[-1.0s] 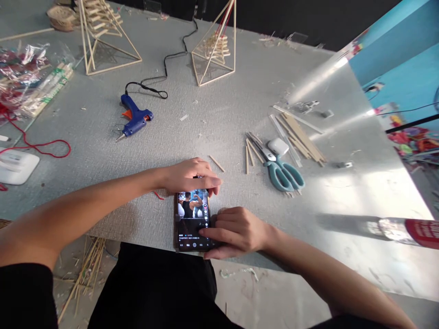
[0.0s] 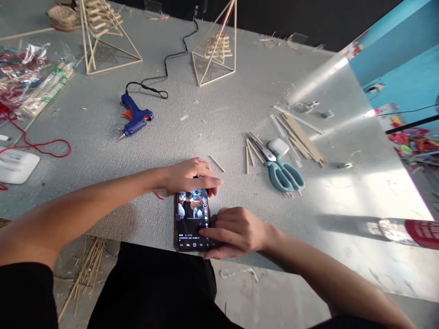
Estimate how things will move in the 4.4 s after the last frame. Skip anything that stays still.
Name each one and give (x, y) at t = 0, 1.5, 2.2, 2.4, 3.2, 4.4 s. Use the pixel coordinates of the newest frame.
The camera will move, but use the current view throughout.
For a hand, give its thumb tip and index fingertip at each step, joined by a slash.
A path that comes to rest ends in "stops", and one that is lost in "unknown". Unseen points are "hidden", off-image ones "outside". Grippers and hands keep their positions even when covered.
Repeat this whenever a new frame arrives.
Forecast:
right hand: (207, 259)/(203, 233) (207, 259)/(203, 232) (207, 259)/(202, 233) (207, 259)/(203, 233) (207, 259)/(203, 233) (223, 230)/(211, 226)

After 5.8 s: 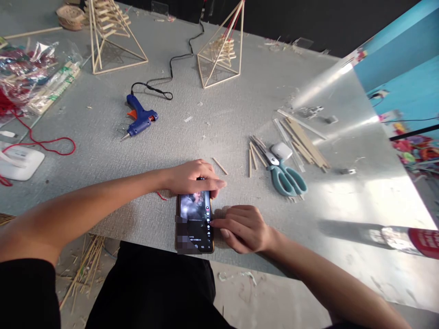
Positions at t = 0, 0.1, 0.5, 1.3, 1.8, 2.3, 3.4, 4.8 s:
right hand: (223, 229)/(212, 227) (223, 230)/(212, 226) (223, 241)/(207, 230) stops

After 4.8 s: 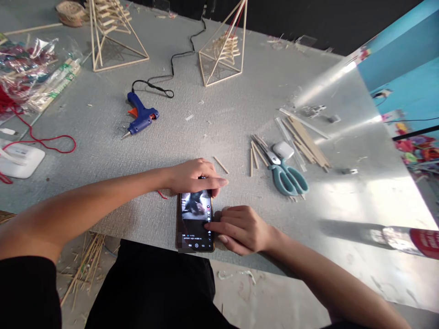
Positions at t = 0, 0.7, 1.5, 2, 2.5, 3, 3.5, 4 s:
right hand: (221, 237)/(206, 228) (220, 237)/(206, 227) (222, 239)/(206, 227) (226, 242)/(213, 237) (225, 241)/(220, 242) (227, 244)/(208, 232) (225, 243)/(206, 229) (225, 242)/(206, 229)

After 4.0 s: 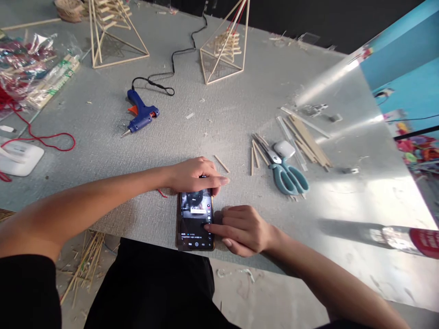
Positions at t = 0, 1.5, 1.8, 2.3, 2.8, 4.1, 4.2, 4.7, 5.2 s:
right hand: (226, 241)/(206, 228) (225, 240)/(206, 228) (222, 239)/(205, 227) (221, 233)/(206, 224) (225, 228)/(209, 210) (225, 213)/(220, 187) (226, 212)/(224, 184) (227, 212)/(230, 184) (227, 211)/(228, 183)

